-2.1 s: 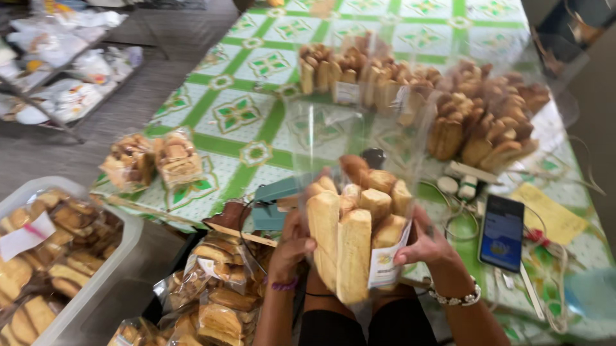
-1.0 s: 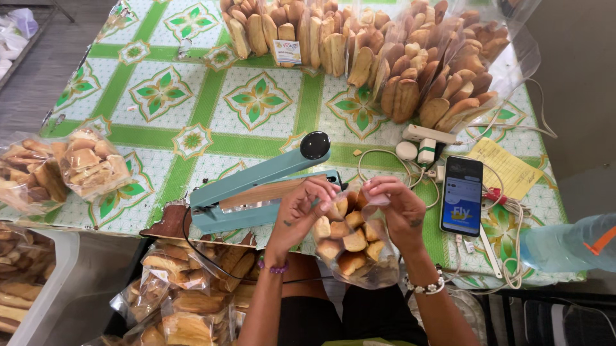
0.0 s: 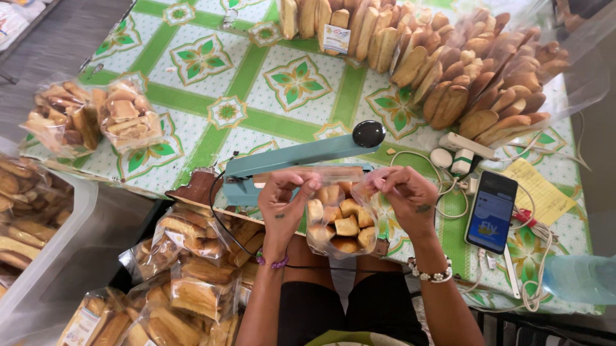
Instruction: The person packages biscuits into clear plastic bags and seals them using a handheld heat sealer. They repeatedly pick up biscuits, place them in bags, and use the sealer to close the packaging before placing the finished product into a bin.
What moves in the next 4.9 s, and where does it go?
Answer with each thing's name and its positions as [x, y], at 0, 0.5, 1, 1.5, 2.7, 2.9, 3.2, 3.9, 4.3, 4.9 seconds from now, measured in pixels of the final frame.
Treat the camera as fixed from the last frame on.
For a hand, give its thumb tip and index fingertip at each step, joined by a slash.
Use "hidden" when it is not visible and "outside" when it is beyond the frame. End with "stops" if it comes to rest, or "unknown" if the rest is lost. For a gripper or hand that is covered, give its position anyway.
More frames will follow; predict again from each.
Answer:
clear labelled bag of biscuits: [342, 219] [337, 218] [339, 223] [336, 225] [353, 225] [384, 226] [385, 225] [366, 229] stops
left hand: [312, 183]/[306, 179] [329, 218]/[327, 185] [320, 206]/[329, 192] [316, 198]/[314, 192] [333, 209]/[331, 203] [355, 215]/[356, 208] [366, 206]/[352, 178] [352, 203]/[330, 167] [354, 211]/[359, 197] [356, 217]/[346, 188]
right hand: [381, 183]/[383, 184] [356, 211]/[350, 190] [365, 206]/[354, 187] [359, 194]/[361, 187] [383, 204]/[387, 201] [417, 207]/[424, 206] [416, 207]/[443, 192] [379, 202]/[378, 193] [373, 199]/[369, 191] [373, 202]/[373, 191]

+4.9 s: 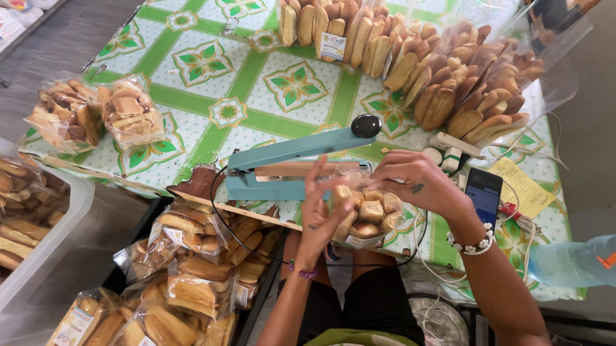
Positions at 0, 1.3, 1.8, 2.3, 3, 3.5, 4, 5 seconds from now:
clear labelled bag of biscuits: [366, 211] [367, 209] [370, 213] [363, 209] [354, 218] [372, 260] [329, 222] [329, 219]
left hand: [359, 202]/[350, 176] [361, 196]/[349, 176] [354, 194]/[349, 180] [350, 191]/[351, 158] [344, 201]/[336, 164] [322, 241]/[366, 227] [291, 215]/[315, 210] [290, 216]/[312, 211]
right hand: [375, 189]/[375, 179] [378, 184]/[374, 176] [375, 190]/[378, 181] [392, 188]/[374, 163] [364, 201]/[369, 192] [385, 209]/[385, 203] [324, 168]/[325, 156] [315, 160]/[315, 160]

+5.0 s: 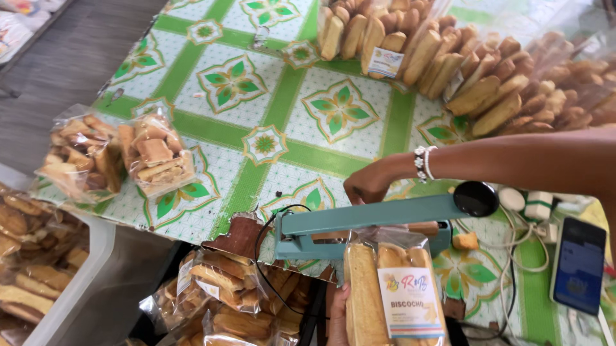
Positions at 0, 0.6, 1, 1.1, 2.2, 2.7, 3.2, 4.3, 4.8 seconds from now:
clear labelled bag of biscuits: [393, 288] [391, 301] [384, 305] [385, 305] hidden hidden hidden hidden [409, 345]
teal heat sealer: [366, 228] [361, 232] [362, 236] [364, 236] [365, 244] [365, 242] [365, 240] [361, 244] [371, 249]
right hand: [370, 211]/[368, 209] [369, 208]/[367, 205] [371, 210]/[361, 213] [372, 211]/[362, 211] [351, 195]/[353, 188] [352, 190]/[353, 186] [353, 191]/[355, 185] [348, 194]/[355, 193] [444, 289]/[434, 281]

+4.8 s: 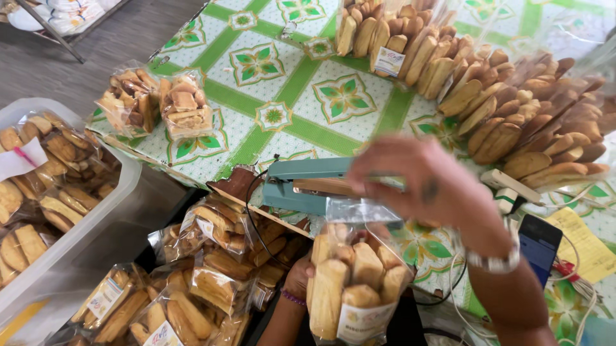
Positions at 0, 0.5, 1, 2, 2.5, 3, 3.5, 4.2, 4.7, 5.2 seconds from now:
clear labelled bag of biscuits: [356, 281] [387, 279] [405, 255] [350, 255] [143, 264] [138, 269] [148, 262] stops
clear labelled bag of biscuits: [357, 32] [357, 32] [357, 32] [357, 32] [357, 32] [357, 32] [357, 32] [359, 29] [326, 71] [306, 220]
left hand: [312, 272]/[346, 245] [372, 283]/[380, 232] [396, 247]/[405, 236] [343, 276]/[336, 252] [170, 265]/[172, 264] [180, 261]/[167, 250] [173, 235]/[154, 227] unknown
right hand: [354, 178]/[349, 173] [415, 269]/[421, 262] [416, 246]/[433, 244] [371, 263]/[359, 245] [256, 317]/[245, 307] [305, 313]/[297, 302] [447, 185]/[432, 175] [362, 19]/[364, 3] outside [416, 214]/[420, 136]

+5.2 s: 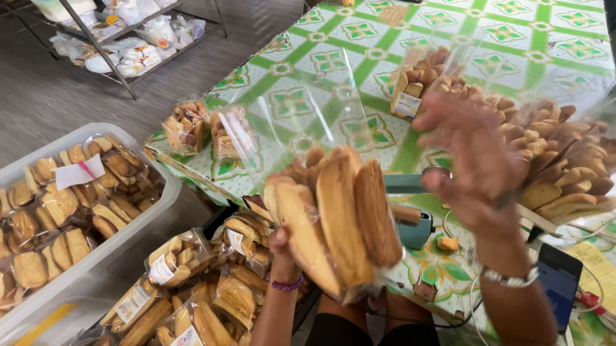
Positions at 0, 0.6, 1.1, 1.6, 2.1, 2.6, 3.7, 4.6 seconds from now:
clear labelled bag of biscuits: [329, 216] [391, 230] [420, 254] [427, 261] [426, 262] [421, 262] [407, 251] [410, 255]
left hand: [296, 224]/[303, 188] [402, 279]/[344, 199] [420, 311]/[382, 219] [409, 229]/[417, 218] [403, 222]/[402, 216] [400, 224]/[402, 219] [409, 249]/[404, 222] [398, 237]/[402, 231]
right hand: [420, 177]/[424, 125] [409, 289]/[457, 222] [434, 305]/[448, 243] [468, 243]/[456, 229] [457, 236]/[457, 232] [451, 232]/[451, 225] [435, 245]/[428, 228] [437, 243]/[426, 227]

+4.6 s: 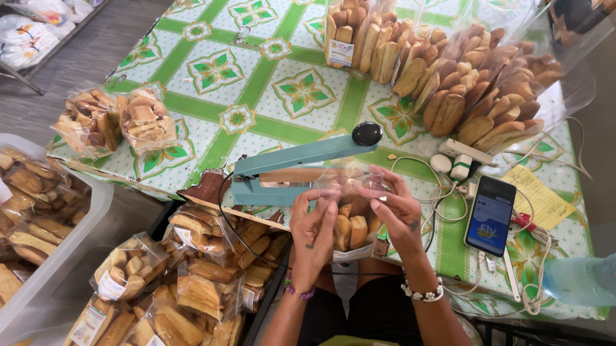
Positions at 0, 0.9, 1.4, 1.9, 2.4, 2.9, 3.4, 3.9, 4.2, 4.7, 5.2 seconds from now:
clear labelled bag of biscuits: [351, 219] [351, 226] [364, 223] [370, 229] [368, 232] [366, 231] [369, 230] [367, 221] [364, 207] [373, 216] [377, 223]
left hand: [333, 206]/[338, 197] [333, 204]/[331, 197] [345, 204]/[322, 166] [361, 201]/[355, 175] [354, 206]/[345, 196] [357, 208]/[364, 197] [359, 205]/[365, 198] [341, 193]/[339, 179] [351, 187]/[352, 177] [349, 213]/[352, 196] [359, 204]/[364, 196]
right hand: [374, 202]/[361, 188] [378, 205]/[383, 200] [398, 203]/[420, 189] [392, 202]/[390, 194] [379, 200]/[377, 192] [373, 201]/[370, 194] [399, 201]/[403, 186] [415, 200]/[416, 186] [395, 194]/[397, 184] [413, 211]/[405, 198] [402, 206]/[393, 200]

